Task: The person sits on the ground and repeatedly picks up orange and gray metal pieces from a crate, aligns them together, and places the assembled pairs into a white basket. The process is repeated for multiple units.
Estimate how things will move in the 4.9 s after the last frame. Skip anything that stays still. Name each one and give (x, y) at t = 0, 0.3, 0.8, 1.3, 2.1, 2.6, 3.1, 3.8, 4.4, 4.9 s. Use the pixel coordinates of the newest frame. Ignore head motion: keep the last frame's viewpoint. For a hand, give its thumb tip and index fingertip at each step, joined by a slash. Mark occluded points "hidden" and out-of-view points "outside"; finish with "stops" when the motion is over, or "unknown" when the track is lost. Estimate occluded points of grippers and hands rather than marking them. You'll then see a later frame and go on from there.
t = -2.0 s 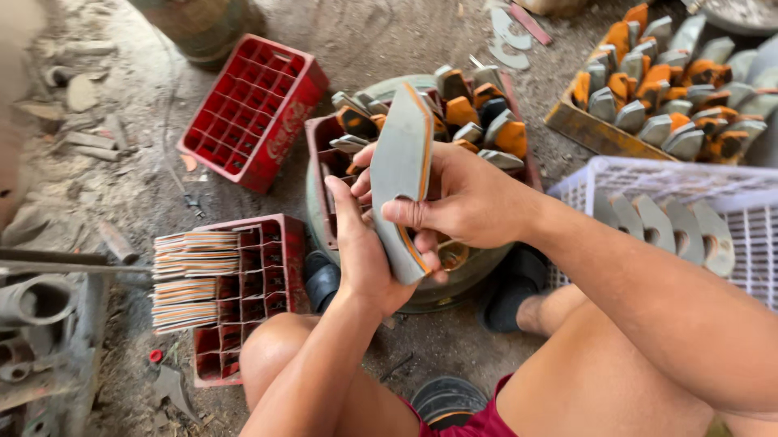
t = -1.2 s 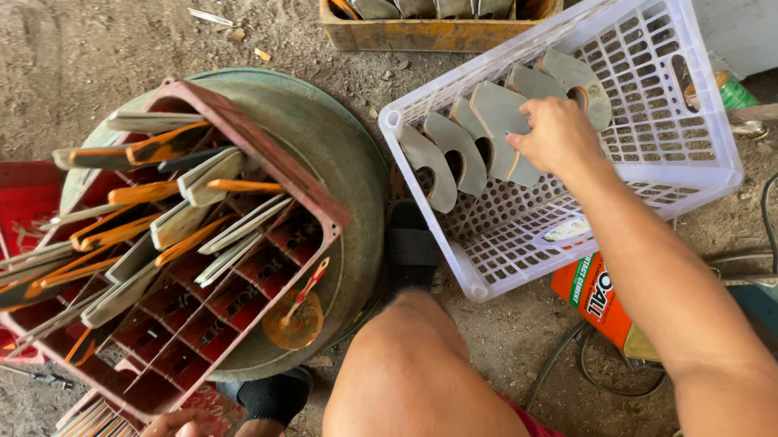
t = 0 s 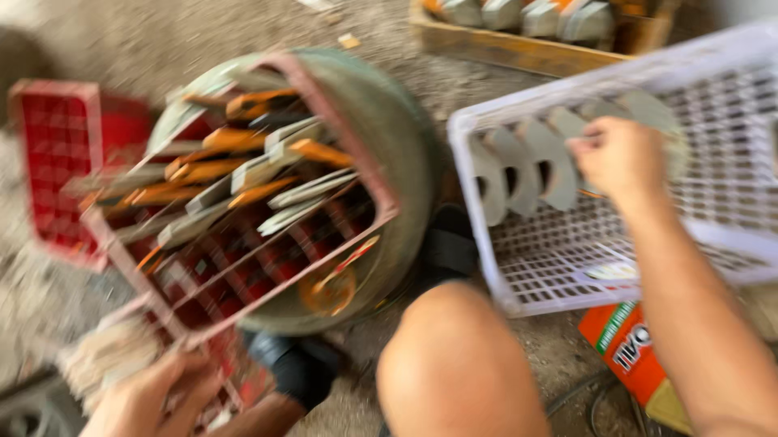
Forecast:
gray curved plate: hidden (280, 240) (280, 240) (280, 240) hidden hidden (251, 261) (193, 282) (267, 204) (223, 182)
orange curved plate: hidden hidden hidden hidden hidden hidden hidden hidden (271, 187) (168, 189)
left hand: (207, 387)/(198, 367) (177, 358)/(175, 343) (92, 373)/(86, 331) (145, 371)/(120, 336) (244, 379)/(236, 365) (256, 368)/(249, 355) (239, 357)/(229, 347) (222, 278)/(223, 274) (266, 197)/(254, 193) (165, 218)/(154, 232)
right hand: (571, 145)/(589, 133) (434, 127)/(418, 110) (197, 254)/(189, 245) (281, 207)/(263, 195) (282, 232)/(296, 212) (276, 199)/(285, 196) (263, 252)/(261, 246) (123, 208)/(112, 158) (209, 188)/(184, 116) (233, 213)/(193, 145)

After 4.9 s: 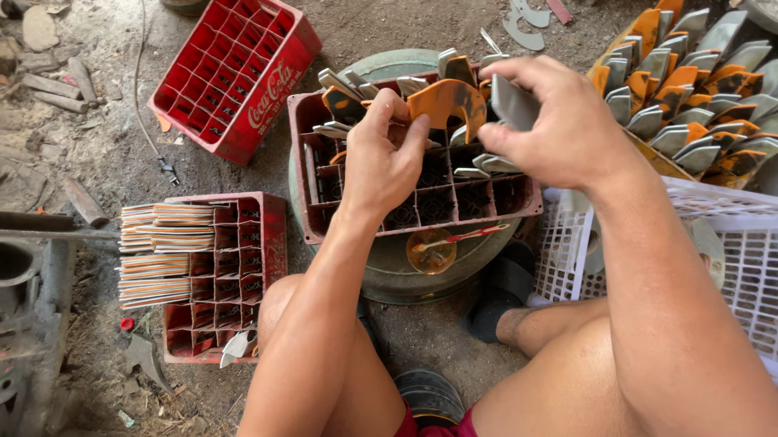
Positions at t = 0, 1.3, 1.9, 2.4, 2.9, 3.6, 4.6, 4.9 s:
gray curved plate: (515, 112) (400, 168) (405, 166) (412, 165) (411, 166) (417, 161) stops
orange curved plate: (447, 100) (388, 158) (403, 157) (404, 158) (407, 163) (415, 160) stops
left hand: (425, 119)/(408, 124) (391, 168)/(384, 151) (405, 171)/(399, 151) (409, 173)/(402, 152) (415, 175)/(410, 154) (414, 179)/(418, 151) (420, 178)/(417, 151) (421, 179)/(418, 154)
right hand: (486, 138)/(491, 80) (396, 126)/(383, 101) (407, 112)/(386, 99) (404, 113)/(388, 96) (395, 113)/(391, 88) (421, 155)/(406, 59) (414, 114)/(401, 100) (411, 116)/(400, 105)

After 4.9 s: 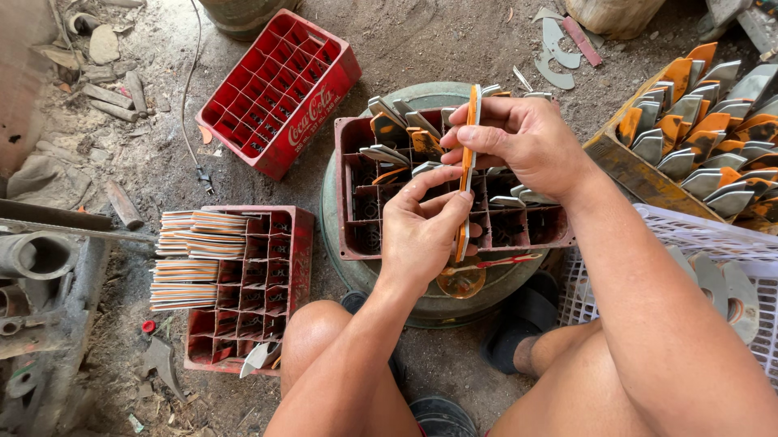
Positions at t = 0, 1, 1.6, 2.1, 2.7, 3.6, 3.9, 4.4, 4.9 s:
gray curved plate: (472, 172) (480, 205) (487, 209) (455, 185) (414, 165) (393, 164) (386, 164) (391, 170) (423, 196)
orange curved plate: (466, 172) (475, 205) (482, 209) (448, 180) (410, 165) (389, 164) (381, 164) (383, 173) (411, 203)
gray curved plate: (507, 202) (507, 202) (507, 202) (507, 202) (492, 196) (442, 204) (443, 189) (459, 173) (455, 190)
left hand: (469, 194)/(465, 171) (464, 194)/(479, 240) (466, 198)/(482, 244) (420, 175)/(463, 190) (404, 166)/(431, 171) (388, 171)/(414, 172) (392, 173)/(410, 170) (402, 175)/(425, 169) (441, 206)/(460, 206)
right hand: (466, 134)/(454, 124) (508, 59)/(483, 134) (514, 56)/(490, 140) (506, 75)/(498, 114) (496, 199)/(500, 193) (448, 205)/(451, 199) (450, 186)/(441, 176) (444, 129)/(438, 116) (416, 147)/(409, 140)

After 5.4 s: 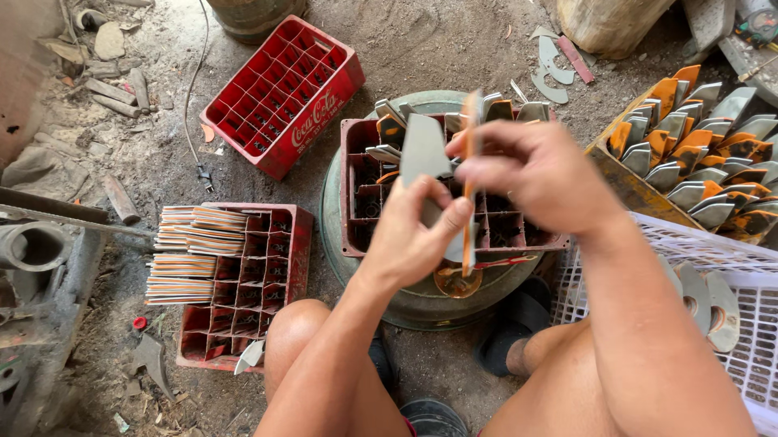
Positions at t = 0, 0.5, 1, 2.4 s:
gray curved plate: (473, 182) (518, 152) (495, 176) (478, 184)
orange curved plate: (468, 182) (513, 152) (486, 176) (474, 184)
gray curved plate: (428, 170) (413, 176) (454, 163) (470, 182)
left hand: (466, 205)/(440, 202) (428, 197)/(383, 164) (454, 181)/(457, 155) (475, 188)/(486, 167)
right hand: (464, 172)/(453, 150) (519, 120)/(513, 90) (494, 140)/(473, 118) (475, 156)/(460, 132)

